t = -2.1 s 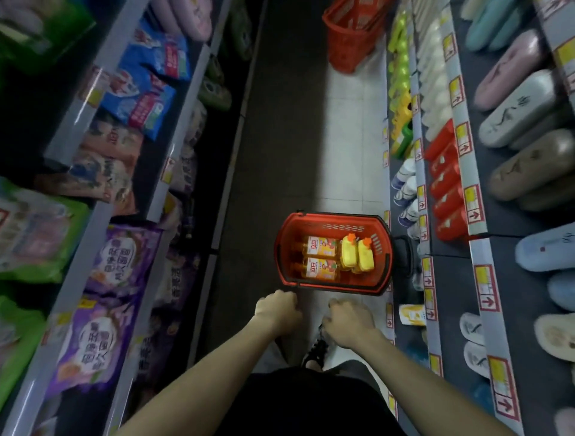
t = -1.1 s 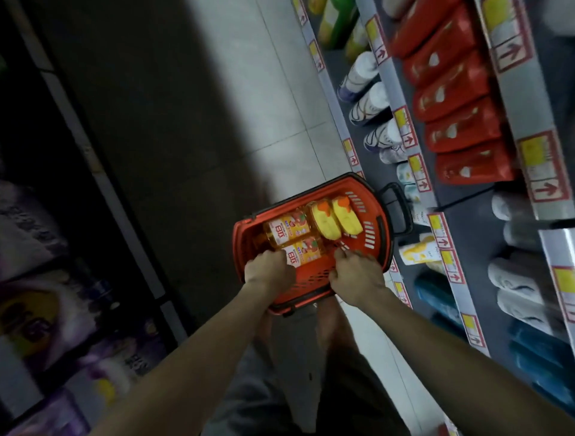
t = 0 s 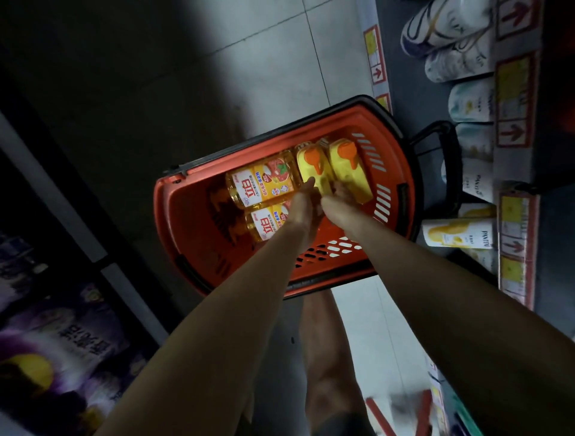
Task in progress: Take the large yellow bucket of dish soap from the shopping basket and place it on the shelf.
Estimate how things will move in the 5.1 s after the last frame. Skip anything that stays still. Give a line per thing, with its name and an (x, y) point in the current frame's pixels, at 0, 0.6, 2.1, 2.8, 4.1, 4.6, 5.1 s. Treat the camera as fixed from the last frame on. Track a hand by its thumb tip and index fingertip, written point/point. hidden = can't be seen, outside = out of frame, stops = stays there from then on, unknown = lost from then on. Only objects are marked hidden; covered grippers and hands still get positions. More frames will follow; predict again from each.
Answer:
large yellow dish soap jug with orange pump: (314, 171) (318, 183) hidden hidden hidden hidden hidden
right hand: (324, 197)/(329, 185) (325, 217)/(335, 197) unknown

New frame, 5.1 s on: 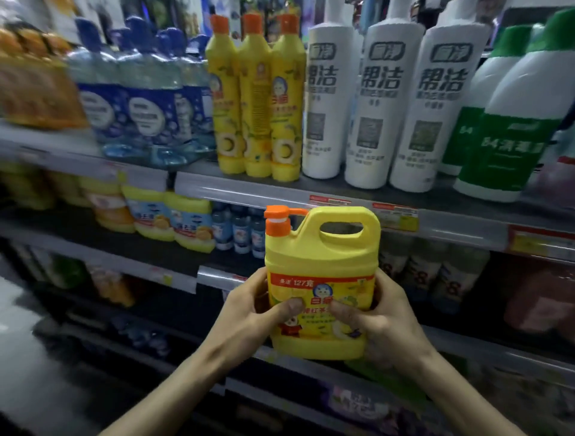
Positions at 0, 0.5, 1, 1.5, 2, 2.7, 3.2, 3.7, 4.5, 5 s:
large yellow dish soap jug with orange pump: (322, 283) (194, 264) (79, 249) (37, 242) (31, 216) (50, 206) (64, 202) (65, 203) (69, 198) (80, 201)
left hand: (301, 300)/(294, 272) (158, 267)/(152, 248) outside/(10, 233) outside outside outside (8, 190)/(17, 183) (1, 205)/(11, 194) (18, 201)/(18, 187) (18, 193)/(17, 197)
right hand: (333, 308)/(339, 271) (187, 277)/(200, 245) (25, 263)/(61, 232) outside/(10, 222) outside/(10, 207) (6, 208)/(35, 192) (18, 197)/(50, 190) (9, 216)/(51, 203) (19, 207)/(46, 191) (36, 207)/(63, 202)

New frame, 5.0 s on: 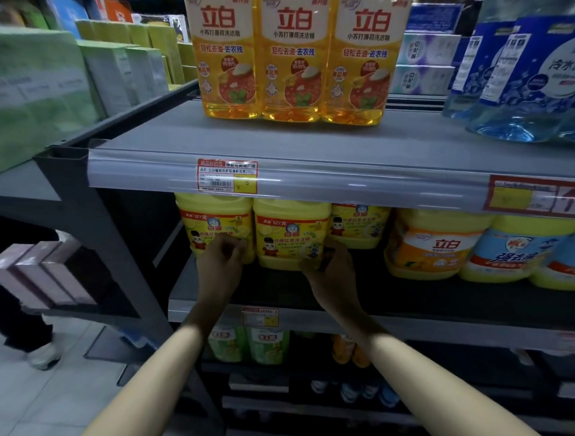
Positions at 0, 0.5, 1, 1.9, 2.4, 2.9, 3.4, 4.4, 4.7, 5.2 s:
left hand: (242, 243)/(239, 249) (243, 241)/(240, 250) (282, 279)/(286, 263) outside outside outside outside outside outside outside
right hand: (298, 262)/(321, 245) (298, 257)/(321, 249) (316, 280)/(324, 255) outside outside outside outside outside outside outside

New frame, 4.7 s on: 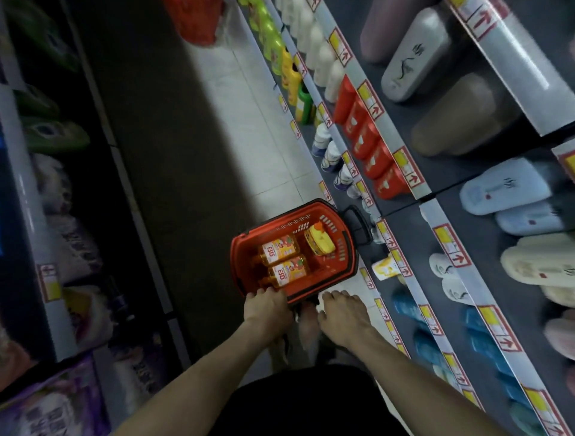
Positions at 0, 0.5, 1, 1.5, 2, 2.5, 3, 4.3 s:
large yellow dish soap jug with orange pump: (320, 239) (320, 239) (320, 239) (319, 236) (321, 241) (321, 240) (329, 221) (572, 191)
left hand: (290, 305)/(283, 298) (305, 262)/(300, 256) (317, 247)/(311, 248) (322, 246)/(326, 248) (325, 250)/(328, 250) (321, 247)/(326, 246) (325, 223)/(332, 226) outside
right hand: (320, 310)/(327, 298) (343, 271)/(348, 266) (334, 262)/(337, 254) (325, 253)/(330, 238) (323, 253)/(331, 243) (323, 250)/(327, 245) (330, 226)/(339, 220) unknown

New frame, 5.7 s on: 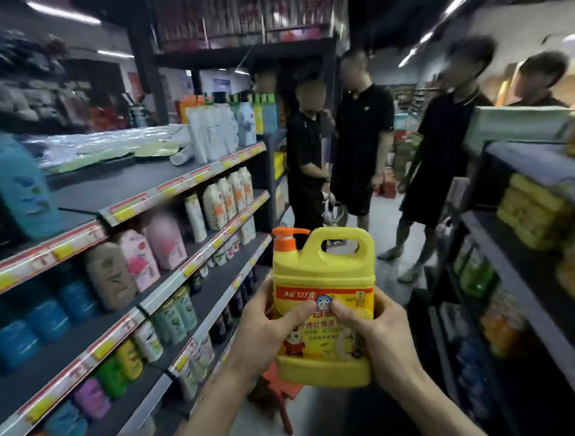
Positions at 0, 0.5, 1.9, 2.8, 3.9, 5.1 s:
large yellow dish soap jug with orange pump: (323, 307) (372, 244) (497, 216) (551, 249) (561, 253) outside
left hand: (312, 305)/(301, 283) (357, 230)/(355, 218) (477, 205)/(481, 196) (515, 219)/(530, 216) (512, 231)/(528, 230) (525, 231)/(544, 232)
right hand: (331, 306)/(339, 291) (375, 236)/(386, 227) (482, 207)/(510, 197) (525, 238)/(559, 239) (508, 253)/(544, 250) (516, 246)/(570, 253)

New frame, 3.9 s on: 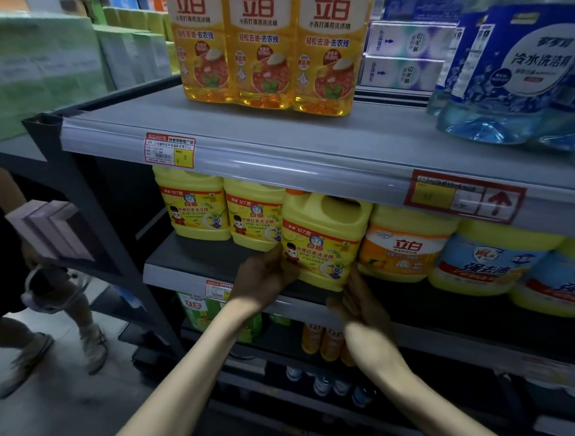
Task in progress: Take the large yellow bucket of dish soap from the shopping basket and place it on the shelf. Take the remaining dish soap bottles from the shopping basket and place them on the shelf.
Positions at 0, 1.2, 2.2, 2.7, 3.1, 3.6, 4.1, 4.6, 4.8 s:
large yellow dish soap jug with orange pump: (322, 239) (324, 228) (320, 229) (311, 228) (311, 228) (311, 228) hidden hidden hidden
left hand: (300, 270)/(299, 249) (311, 256)/(312, 237) (314, 270)/(304, 247) (365, 300)/(362, 291) (521, 400)/(489, 381) outside outside outside outside
right hand: (327, 301)/(345, 261) (314, 280)/(348, 239) (323, 289)/(352, 238) (369, 308)/(368, 278) (555, 422)/(553, 403) outside outside outside outside

